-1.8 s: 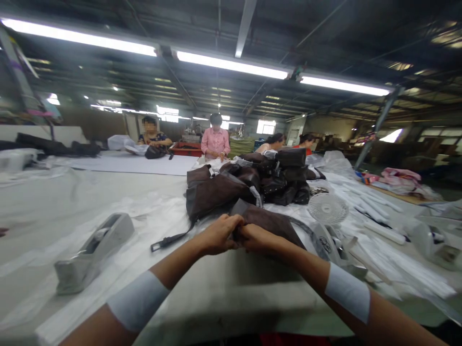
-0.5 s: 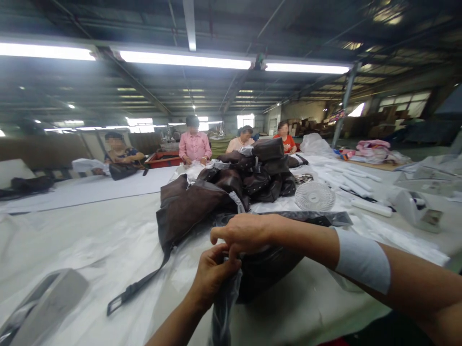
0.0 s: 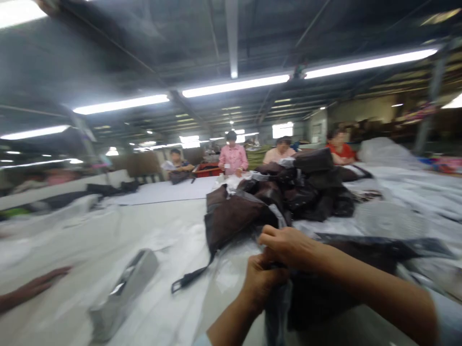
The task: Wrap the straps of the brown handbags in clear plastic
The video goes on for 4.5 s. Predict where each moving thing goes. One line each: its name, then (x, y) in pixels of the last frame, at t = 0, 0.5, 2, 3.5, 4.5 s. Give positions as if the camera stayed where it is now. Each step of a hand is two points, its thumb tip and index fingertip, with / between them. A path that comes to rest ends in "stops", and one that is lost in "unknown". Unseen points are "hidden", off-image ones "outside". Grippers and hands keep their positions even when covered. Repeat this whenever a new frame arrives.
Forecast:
brown handbag: (339, 279) (316, 253) (339, 265) (337, 262) (330, 259)
clear plastic strap sleeve: (278, 309) hidden (275, 282) (280, 278) (274, 272)
left hand: (295, 276)/(294, 263) (299, 273)/(293, 262) (282, 255)/(282, 253) (280, 246)/(280, 247) (276, 244)/(279, 245)
right hand: (271, 251)/(268, 250) (273, 248)/(268, 245) (283, 247)/(280, 246) (285, 249)/(285, 255) (278, 243)/(280, 245)

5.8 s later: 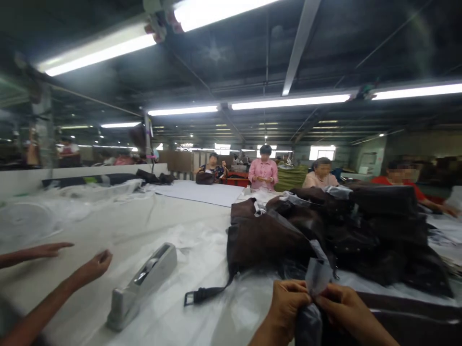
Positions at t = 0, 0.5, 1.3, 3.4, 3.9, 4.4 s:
brown handbag: (404, 322) (391, 304) (397, 320) hidden outside outside
clear plastic strap sleeve: (310, 312) (314, 306) (304, 323) hidden (303, 335) (302, 342)

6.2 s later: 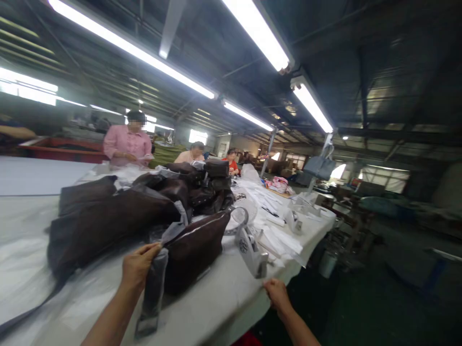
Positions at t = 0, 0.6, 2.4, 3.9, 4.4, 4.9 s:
brown handbag: (193, 252) (208, 239) (211, 236) (213, 236) (213, 235) (221, 232)
clear plastic strap sleeve: (155, 279) (168, 268) (167, 271) (166, 260) (168, 261) (173, 260)
piece of clear tape: (263, 282) (175, 236) hidden hidden hidden hidden
left hand: (163, 242)/(160, 240) (174, 238)/(173, 237) (172, 240)/(174, 239) (178, 242)/(180, 242) (179, 242)/(180, 241) (184, 240)/(184, 241)
right hand: (258, 269)/(266, 283) (174, 237)/(174, 242) (181, 232)/(178, 235) (187, 232)/(181, 235) (187, 232)/(187, 233) (183, 231)/(182, 236)

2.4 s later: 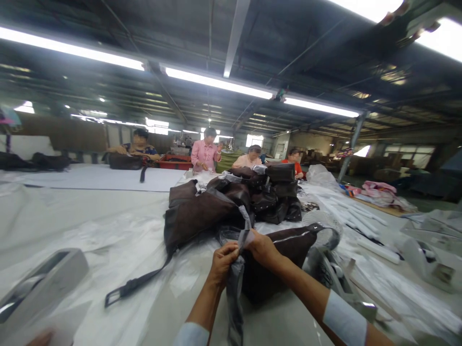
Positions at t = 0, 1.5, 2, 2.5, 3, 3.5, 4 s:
brown handbag: (280, 258) (283, 260) (284, 258) (294, 256) stops
clear plastic strap sleeve: (235, 282) (235, 272) (237, 273) (241, 273) (243, 274) (244, 279) (243, 278)
left hand: (239, 251)/(241, 249) (245, 254)/(247, 254) (246, 254)/(247, 253) (251, 254)/(251, 255) (253, 252)/(251, 255) (255, 254)/(251, 256) (254, 253)/(251, 252)
right hand: (247, 243)/(244, 245) (254, 247)/(248, 248) (254, 246)/(253, 247) (249, 244)/(248, 248) (250, 246)/(249, 247) (250, 247)/(250, 248) (247, 248)/(243, 242)

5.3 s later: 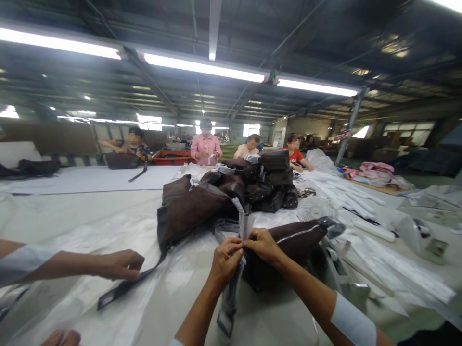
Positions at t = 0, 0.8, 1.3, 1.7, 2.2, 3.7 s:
clear plastic strap sleeve: (234, 279) (240, 263) (230, 271) (243, 247) (240, 257) hidden
right hand: (245, 242)/(248, 245) (249, 248)/(250, 249) (245, 241)/(246, 236) (248, 240)/(252, 241) (301, 281)/(301, 289) (276, 258)/(273, 260)

